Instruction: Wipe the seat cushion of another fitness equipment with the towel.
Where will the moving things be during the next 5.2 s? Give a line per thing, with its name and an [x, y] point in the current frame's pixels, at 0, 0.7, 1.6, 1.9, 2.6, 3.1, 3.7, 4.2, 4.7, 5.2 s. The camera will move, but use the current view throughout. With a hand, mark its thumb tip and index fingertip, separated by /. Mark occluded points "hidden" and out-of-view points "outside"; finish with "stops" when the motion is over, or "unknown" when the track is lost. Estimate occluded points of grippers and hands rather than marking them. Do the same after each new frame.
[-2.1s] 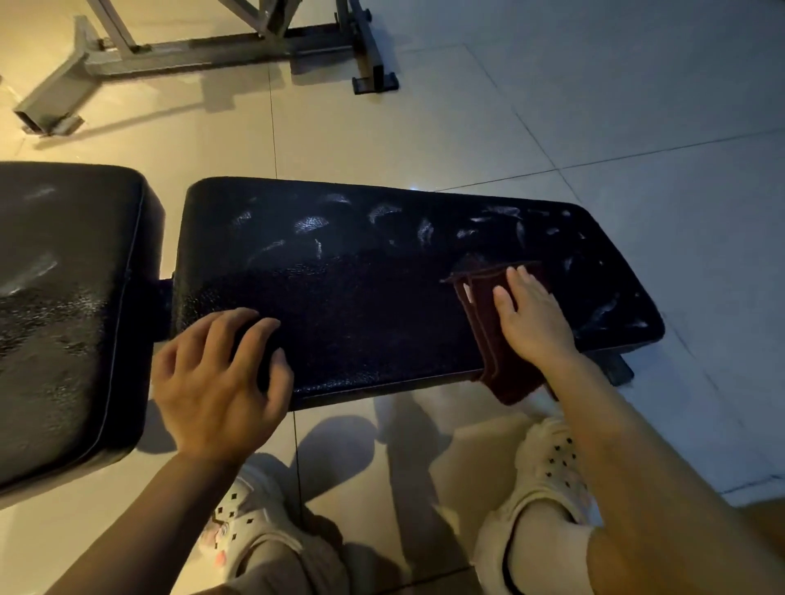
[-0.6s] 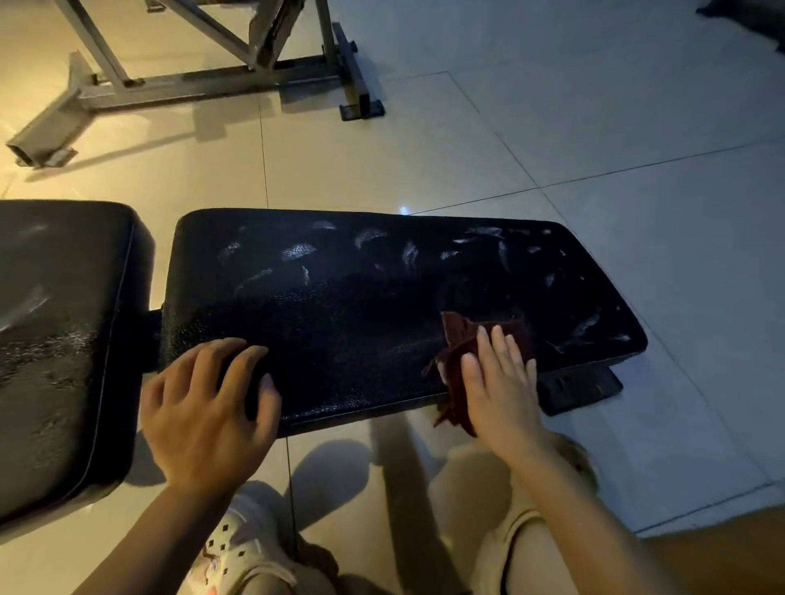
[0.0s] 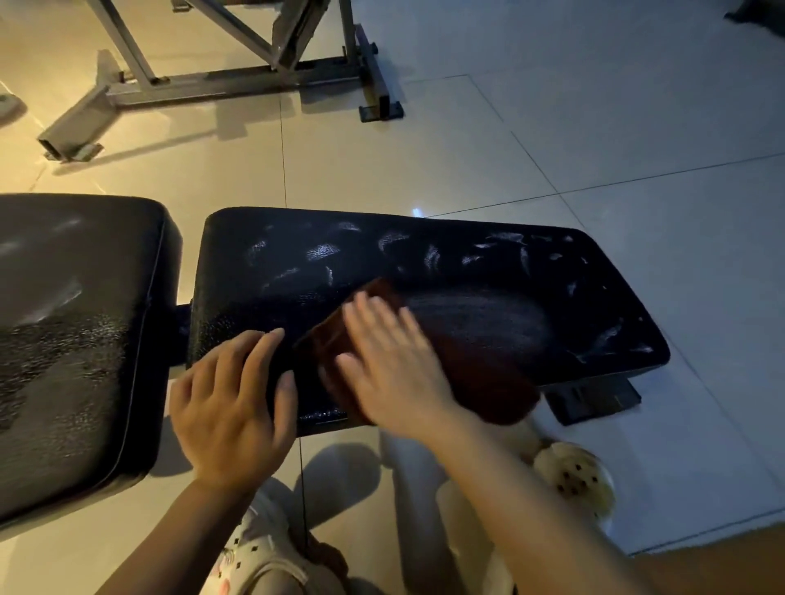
dark red-brown towel: [399, 358] [383, 394] [310, 383] [275, 401] [444, 364] [431, 366] [505, 366] [441, 371] [484, 363] [360, 402]
left hand: [284, 365]/[270, 328] [348, 351]/[354, 313] [182, 485]/[172, 469] [103, 385]/[79, 362] [131, 383]/[96, 353] [270, 388]/[257, 348] [314, 362]/[288, 324] [322, 385]/[314, 340] [285, 398]/[313, 350] [286, 407]/[321, 356]
right hand: [340, 348]/[346, 296] [461, 396]/[464, 364] [232, 377]/[247, 327] [146, 403]/[151, 337] [394, 328]/[407, 288] [388, 323]/[402, 283] [483, 325]/[506, 299] [393, 354]/[403, 304] [472, 314]/[506, 299] [328, 375]/[342, 345]

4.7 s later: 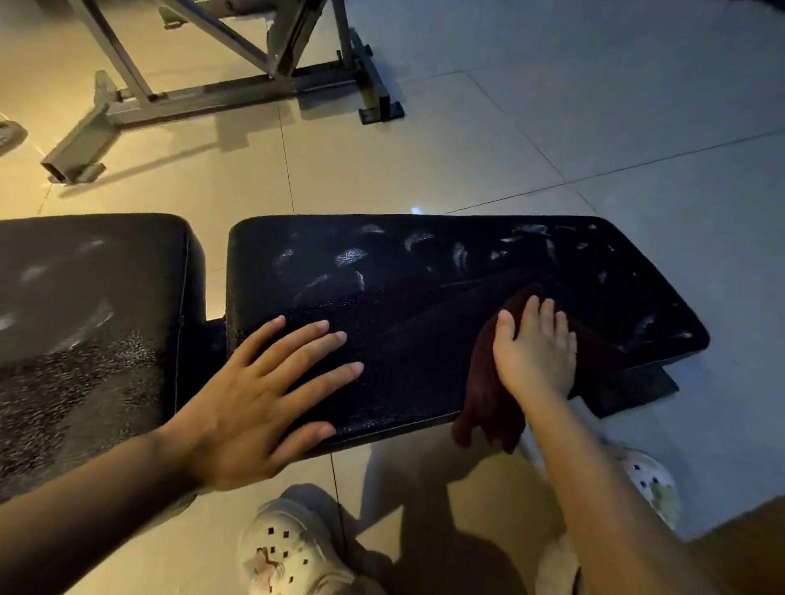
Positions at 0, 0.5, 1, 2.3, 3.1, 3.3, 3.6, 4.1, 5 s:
dark red-brown towel: [521, 362] [405, 410] [489, 400] [430, 425] [423, 430] [479, 408] [563, 385] [535, 404] [596, 380]
left hand: [331, 411]/[353, 359] [335, 421]/[364, 366] [345, 439]/[383, 385] [354, 420]/[378, 361] [351, 420]/[376, 366] [401, 430]/[433, 372] [461, 392]/[484, 343] [468, 399]/[482, 353] [526, 394]/[524, 348]
right hand: [507, 312]/[539, 294] [372, 385]/[380, 352] [507, 371]/[556, 378] [447, 389]/[480, 387] [442, 403]/[492, 412] [522, 373]/[561, 394] [615, 357]/[629, 377] [599, 370]/[609, 386] [653, 363]/[656, 373]

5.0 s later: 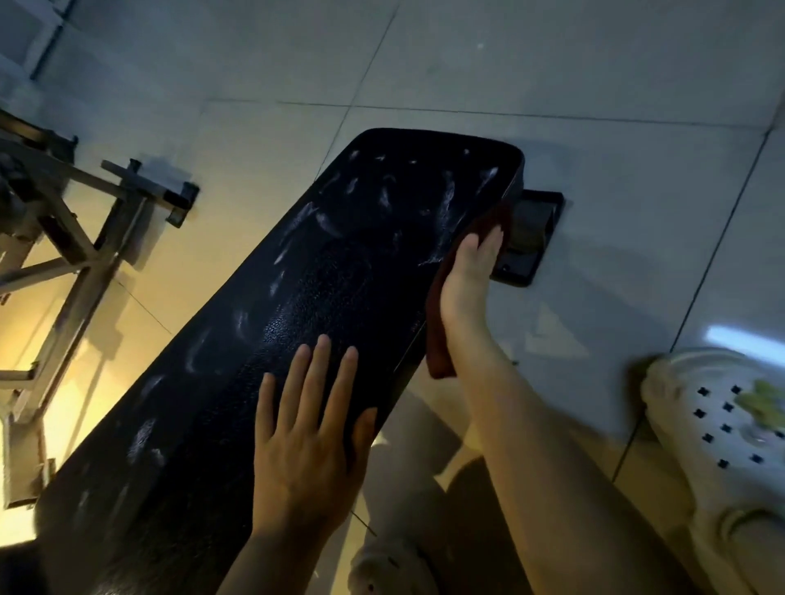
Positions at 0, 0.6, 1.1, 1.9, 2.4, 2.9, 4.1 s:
dark red-brown towel: [460, 288] [432, 361] [499, 236] [516, 211] [423, 374] outside [548, 187]
left hand: [369, 405]/[347, 354] [370, 402]/[348, 354] [372, 399]/[348, 349] [373, 396]/[352, 348] [364, 476]/[351, 423] outside [504, 303]/[506, 323]
right hand: [476, 234]/[502, 226] [431, 308]/[459, 288] [495, 192]/[522, 193] [501, 176]/[529, 181] [421, 343]/[426, 317] outside/[247, 480] [492, 25]/[473, 42]

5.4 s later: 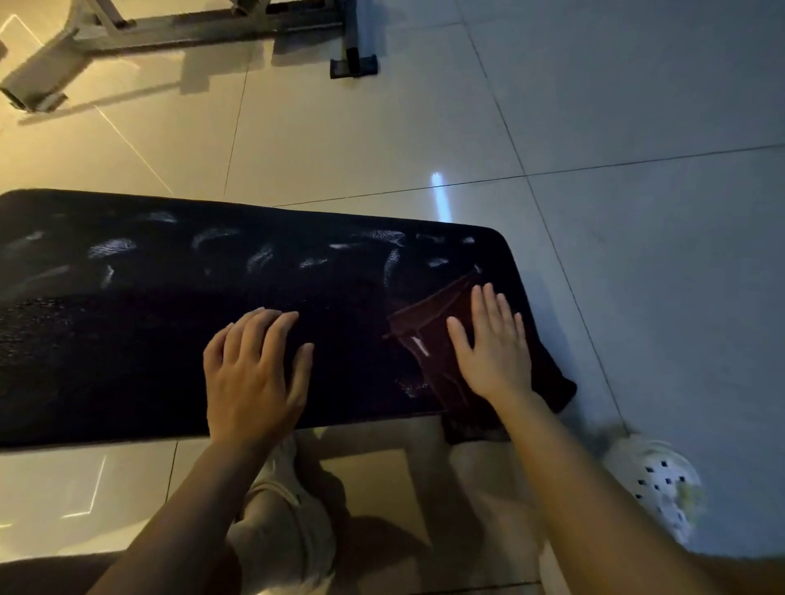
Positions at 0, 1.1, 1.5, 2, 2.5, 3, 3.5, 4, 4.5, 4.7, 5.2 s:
dark red-brown towel: [464, 356] [464, 360] [433, 359] [419, 358] [477, 348] [430, 375] [479, 351] [455, 360] [454, 361] [412, 377] [462, 341]
left hand: [304, 343]/[289, 316] [306, 343]/[299, 316] [316, 345]/[299, 315] [310, 340]/[290, 306] [313, 342]/[296, 313] [316, 344]/[297, 316] [316, 347]/[301, 322] stops
right hand: [454, 320]/[481, 285] [422, 325]/[452, 292] [409, 334]/[431, 293] [354, 332]/[375, 289] [472, 317]/[495, 286] [397, 369]/[413, 322] [466, 313]/[492, 283] [440, 340]/[465, 301] [414, 348]/[430, 305] [367, 382]/[379, 332] [453, 304]/[471, 268]

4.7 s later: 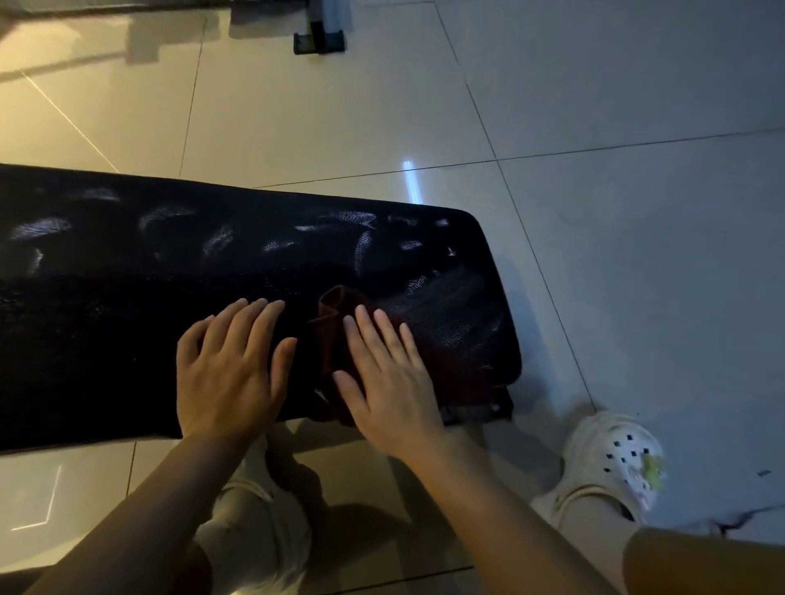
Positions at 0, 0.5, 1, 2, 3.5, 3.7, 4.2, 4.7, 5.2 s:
dark red-brown towel: [386, 362] [437, 324] [392, 347] [455, 335] [447, 327] [399, 340] [452, 331] [398, 355] [394, 384]
left hand: [286, 331]/[266, 304] [289, 333]/[271, 308] [290, 334]/[273, 311] [297, 334]/[277, 303] [297, 333]/[281, 302] [295, 336]/[279, 301] [296, 338]/[280, 306] [295, 340]/[284, 309] [277, 430]/[292, 402]
right hand: [339, 369]/[351, 317] [427, 286]/[445, 250] [371, 325]/[400, 281] [432, 307]/[459, 277] [432, 303]/[458, 272] [330, 346]/[336, 294] [451, 306]/[475, 275] [307, 370]/[311, 311] [341, 406]/[340, 348]

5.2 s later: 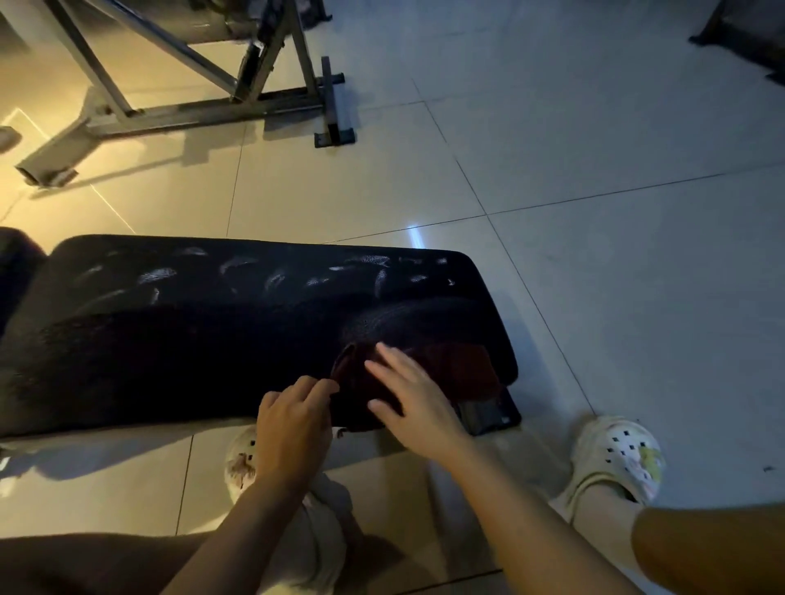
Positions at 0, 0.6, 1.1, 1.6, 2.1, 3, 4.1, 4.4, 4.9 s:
dark red-brown towel: [411, 378] [407, 384] [403, 395] [405, 473] [404, 497] [337, 381] [300, 361] [389, 354] [464, 358]
left hand: [321, 419]/[333, 393] [366, 342]/[340, 343] [325, 361]/[322, 360] [295, 429]/[290, 428] [288, 447]/[271, 429] [282, 468]/[262, 437] [214, 381]/[202, 357] [266, 390]/[252, 361] [291, 382]/[273, 352]
right hand: [371, 395]/[367, 351] [465, 354]/[454, 336] [481, 401]/[467, 368] [487, 453]/[512, 441] [495, 479]/[486, 481] [275, 358]/[290, 323] [232, 378]/[231, 339] [345, 341]/[354, 308] [430, 335]/[443, 310]

